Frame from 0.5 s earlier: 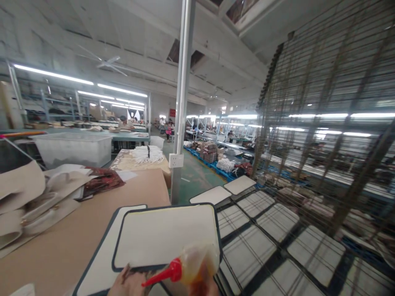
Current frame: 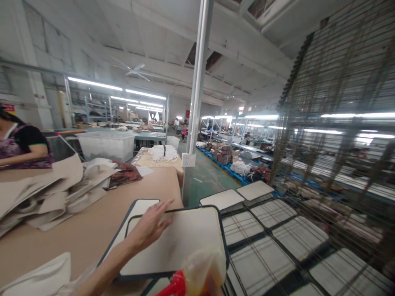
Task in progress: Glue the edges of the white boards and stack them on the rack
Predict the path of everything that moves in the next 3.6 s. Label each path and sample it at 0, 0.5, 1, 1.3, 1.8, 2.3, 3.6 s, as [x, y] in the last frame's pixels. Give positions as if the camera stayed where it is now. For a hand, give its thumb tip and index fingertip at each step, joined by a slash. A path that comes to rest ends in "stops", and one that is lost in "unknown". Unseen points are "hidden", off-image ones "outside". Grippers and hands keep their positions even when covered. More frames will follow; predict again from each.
glue squeeze bottle with red nozzle: [226, 266] [259, 269] [252, 239] [257, 246] [273, 266] [278, 278] [253, 273]
white board with dark blue trim: [174, 242] [140, 262] outside outside outside outside outside
left hand: [171, 222]/[173, 209] [155, 220]/[155, 222] [134, 248]/[141, 242] [136, 247]/[142, 248] [136, 246]/[143, 245] [134, 218]/[138, 227] [136, 245]/[136, 247]

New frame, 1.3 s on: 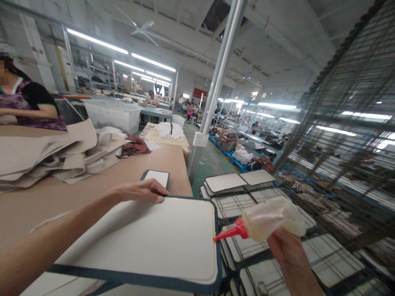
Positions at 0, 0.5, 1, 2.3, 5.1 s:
glue squeeze bottle with red nozzle: [269, 220] [280, 235] [282, 244] [258, 238] [303, 231]
white board with dark blue trim: [142, 238] [145, 240] [137, 238] [151, 241] [152, 228]
left hand: [165, 205]/[168, 206] [164, 204]/[168, 205] [159, 182]/[161, 191] [161, 204]/[159, 206] [160, 198]/[161, 195]
right hand: [268, 223]/[270, 203] [274, 241]/[274, 225] [279, 250]/[286, 228] [252, 245]/[262, 244] [302, 231]/[297, 219]

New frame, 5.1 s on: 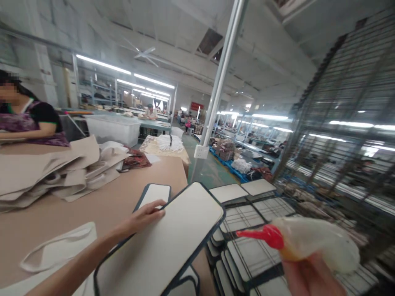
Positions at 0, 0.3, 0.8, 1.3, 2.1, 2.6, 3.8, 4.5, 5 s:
glue squeeze bottle with red nozzle: [309, 241] [317, 237] [308, 247] [302, 232] [313, 258] [309, 265] [232, 259] [253, 236] [276, 257]
white board with dark blue trim: [159, 245] [162, 258] [164, 263] [170, 273] [168, 261] [167, 254] [173, 255] [187, 251] [200, 247]
left hand: [167, 213]/[167, 210] [166, 224]/[172, 226] [171, 228]/[176, 230] [171, 237]/[175, 242] unknown
right hand: [307, 240]/[302, 228] [323, 238]/[318, 210] [310, 252]/[313, 224] [302, 240]/[302, 210] [309, 264]/[320, 238] [307, 268]/[293, 257] [235, 252]/[246, 241] [252, 243]/[264, 237] unknown

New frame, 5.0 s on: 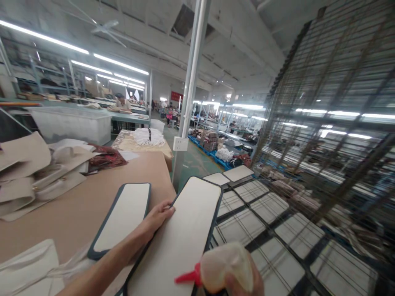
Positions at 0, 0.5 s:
glue squeeze bottle with red nozzle: [250, 237] [272, 252]
white board with dark blue trim: [179, 243] [220, 243]
left hand: [181, 208]/[176, 207] [220, 216]/[212, 215]

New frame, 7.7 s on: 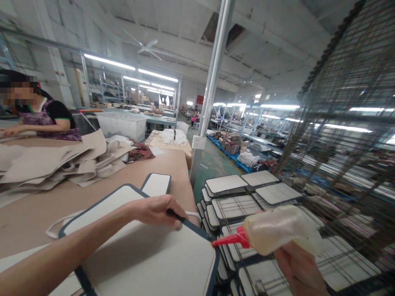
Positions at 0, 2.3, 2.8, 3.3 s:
glue squeeze bottle with red nozzle: [279, 229] hidden [255, 228] hidden
white board with dark blue trim: [142, 253] [144, 241] [152, 236] [148, 236]
left hand: [185, 229]/[179, 236] [168, 200]/[162, 207] [164, 205]/[159, 209] [160, 199]/[157, 205]

